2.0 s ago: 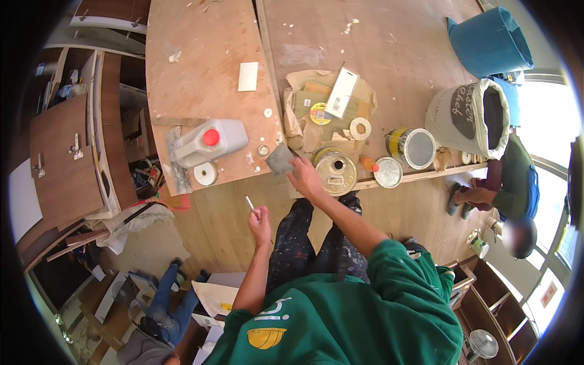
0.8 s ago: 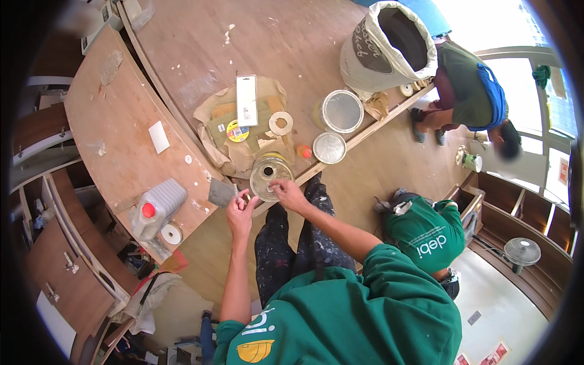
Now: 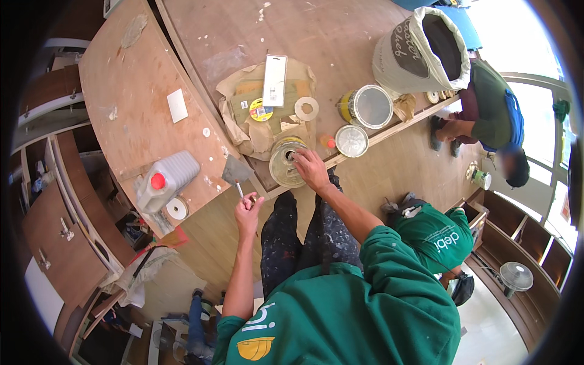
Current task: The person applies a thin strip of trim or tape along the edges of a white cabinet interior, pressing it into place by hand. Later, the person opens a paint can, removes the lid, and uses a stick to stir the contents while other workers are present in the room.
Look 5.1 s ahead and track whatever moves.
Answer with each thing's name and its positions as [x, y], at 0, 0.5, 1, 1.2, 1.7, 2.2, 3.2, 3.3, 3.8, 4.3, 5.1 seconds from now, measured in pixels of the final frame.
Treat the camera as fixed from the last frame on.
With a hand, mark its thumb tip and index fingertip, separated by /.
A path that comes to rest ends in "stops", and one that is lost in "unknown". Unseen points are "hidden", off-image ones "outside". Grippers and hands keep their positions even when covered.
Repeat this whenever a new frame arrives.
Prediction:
thin paintbrush: [241, 193] [242, 194] [245, 193] [246, 194] [249, 194] [272, 160] [271, 146] [273, 145] [253, 182] [240, 234] [226, 211]
gold metal can with spout: [288, 162] [288, 162] [288, 162] [288, 162] [288, 162] [288, 162] [288, 162] [288, 162] [288, 162] [290, 164] [299, 177]
small gold can cap: hidden hidden hidden hidden hidden [286, 173] [290, 156] [291, 155] hidden hidden hidden
left hand: [262, 198]/[250, 208] [263, 200]/[251, 211] [266, 200]/[252, 210] [267, 200]/[255, 209] [268, 189]/[255, 201] [292, 163]/[279, 177] [285, 156]/[280, 162] [285, 155]/[279, 162] [266, 182]/[262, 194] [251, 234]/[250, 242] [236, 216]/[229, 224]
right hand: [296, 165]/[295, 155] [296, 162]/[294, 156] [292, 165]/[290, 160] [291, 164]/[291, 162] [293, 161]/[291, 153] [289, 176]/[289, 162] [294, 155]/[296, 152] [295, 154]/[297, 153] [267, 144]/[265, 131] [275, 159]/[274, 148] [293, 189]/[299, 181]

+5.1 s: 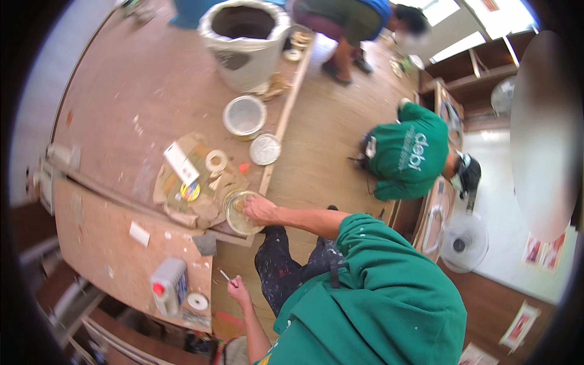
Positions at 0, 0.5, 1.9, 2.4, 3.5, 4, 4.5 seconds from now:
thin paintbrush: [227, 277] [252, 237] [327, 221] [363, 224] [281, 185] [280, 141] [241, 146]
gold metal can with spout: [242, 213] [348, 212] [370, 230] stops
left hand: [237, 275]/[238, 284] [261, 243]/[257, 250] [332, 227]/[321, 227] [367, 205]/[364, 217] [239, 182]/[234, 177] [276, 273]/[289, 279] [323, 278]/[332, 274]
right hand: [252, 223]/[250, 214] [337, 229]/[345, 226] [364, 234]/[367, 239] [367, 231]/[359, 232] [307, 191]/[304, 199] [305, 140]/[304, 142] [270, 139]/[269, 141]

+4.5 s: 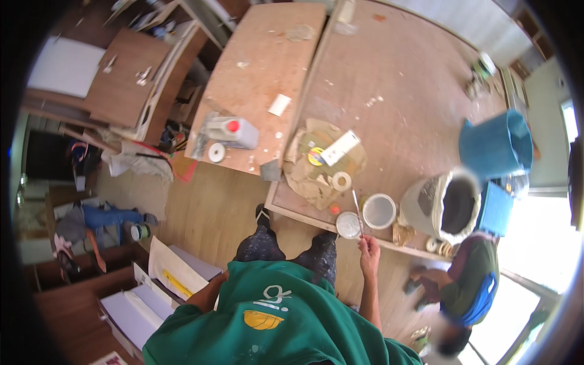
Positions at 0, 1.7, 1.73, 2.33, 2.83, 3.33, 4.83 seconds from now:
thin paintbrush: [359, 214] [308, 223] [308, 221] [288, 218] [281, 225] [285, 222] [278, 282]
crumpled beige rag: [298, 33] [298, 33] [298, 33] [298, 33] [303, 34] [288, 30] [210, 187]
left hand: [235, 265]/[237, 272] [221, 106]/[218, 100] [227, 101]/[225, 96] [292, 58]/[293, 59] [295, 42]/[296, 46] [281, 32]/[284, 32] [211, 177]/[217, 175]
right hand: [363, 239]/[361, 237] [297, 245]/[297, 245] [295, 244]/[296, 244] [272, 234]/[272, 236] [264, 238]/[264, 241] [267, 237]/[266, 240] [262, 296]/[262, 294]

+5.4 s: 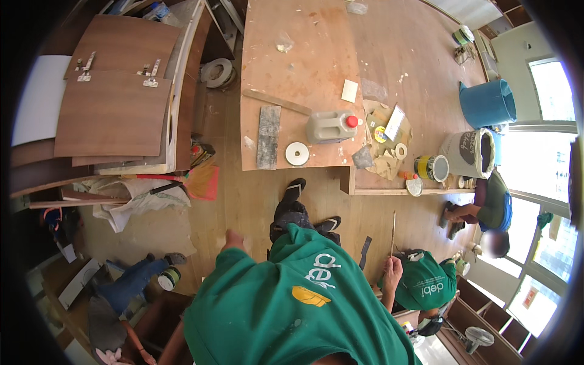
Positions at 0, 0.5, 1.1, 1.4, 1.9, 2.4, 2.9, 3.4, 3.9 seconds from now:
thin paintbrush: [393, 235] [389, 235] [393, 234] [384, 228] [375, 233] [377, 227] [385, 228] [378, 242] [392, 243]
crumpled beige rag: [268, 203] [233, 205] [240, 169] [221, 180] [271, 200] [396, 221] [407, 225] [413, 233] [406, 206]
left hand: [240, 224]/[238, 219] [247, 224]/[241, 220] [230, 166]/[235, 164] [211, 188]/[216, 176] [232, 190]/[241, 160] [340, 174]/[367, 169] [371, 180]/[390, 179] [383, 198]/[386, 190] [368, 160]/[381, 160]
right hand: [391, 258]/[389, 259] [385, 260]/[383, 261] [388, 259]/[385, 260] [381, 255]/[379, 255] [385, 259]/[385, 256] [380, 258]/[380, 252] [383, 261]/[381, 254] [380, 261]/[375, 257] [391, 274]/[384, 270]

